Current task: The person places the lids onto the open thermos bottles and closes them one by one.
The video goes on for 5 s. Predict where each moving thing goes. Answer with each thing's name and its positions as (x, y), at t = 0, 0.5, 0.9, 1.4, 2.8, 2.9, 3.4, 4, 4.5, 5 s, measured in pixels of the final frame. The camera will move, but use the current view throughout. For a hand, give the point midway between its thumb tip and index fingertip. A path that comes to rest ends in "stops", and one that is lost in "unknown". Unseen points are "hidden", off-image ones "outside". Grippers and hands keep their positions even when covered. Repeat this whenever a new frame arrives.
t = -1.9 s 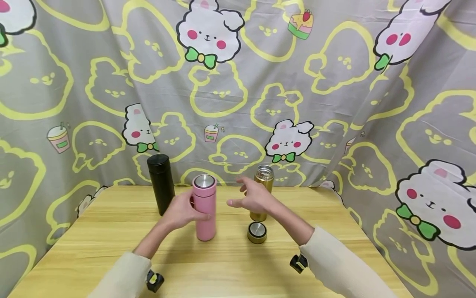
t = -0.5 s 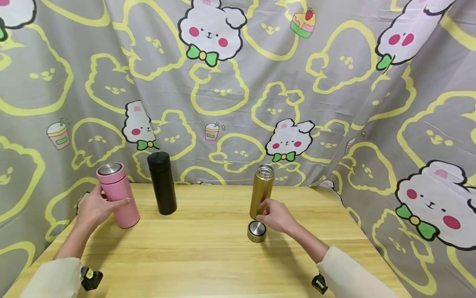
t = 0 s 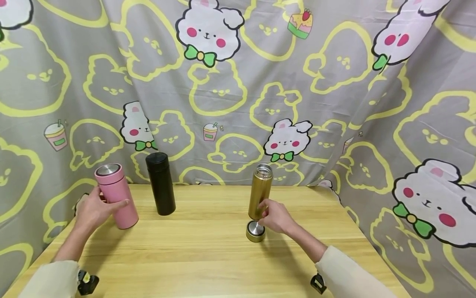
gold thermos bottle: (260, 192) (260, 192) (260, 192) (260, 192) (260, 192) (260, 192) (260, 192) (261, 192) (259, 193) (241, 201)
gold lid with steel top: (255, 231) (255, 231) (255, 231) (255, 230) (262, 221) (265, 220) (274, 219) (278, 224) (277, 224) (274, 222)
left hand: (115, 195) (120, 223) (150, 233) (191, 229) (222, 215) (227, 211) (254, 186) (263, 185) (262, 186) (243, 194)
right hand: (260, 218) (257, 222) (255, 223) (252, 225) (259, 226) (262, 225) (271, 223) (276, 227) (275, 227) (271, 226)

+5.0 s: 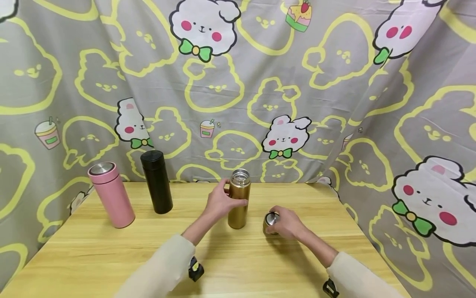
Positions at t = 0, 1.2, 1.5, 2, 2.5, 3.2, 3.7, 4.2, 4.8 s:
gold lid with steel top: (271, 220) (269, 218) (265, 211) (259, 177) (240, 167) (232, 173) stops
left hand: (241, 193) (234, 195) (234, 196) stops
right hand: (269, 224) (267, 221) (263, 213) (255, 178) (235, 168) (227, 173) stops

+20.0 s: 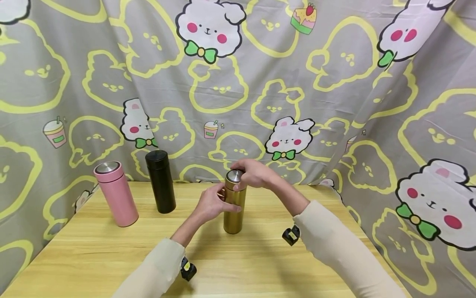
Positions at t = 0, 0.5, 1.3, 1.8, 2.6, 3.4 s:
gold thermos bottle: (234, 204) (234, 205) (234, 205) (234, 204) (199, 204) (151, 205)
gold lid with steel top: (235, 179) (235, 178) (235, 179) (236, 179) (197, 177) (145, 177)
left hand: (238, 200) (238, 201) (238, 201) (237, 202) (201, 196) (151, 199)
right hand: (232, 179) (231, 179) (232, 180) (232, 180) (237, 182) (250, 196)

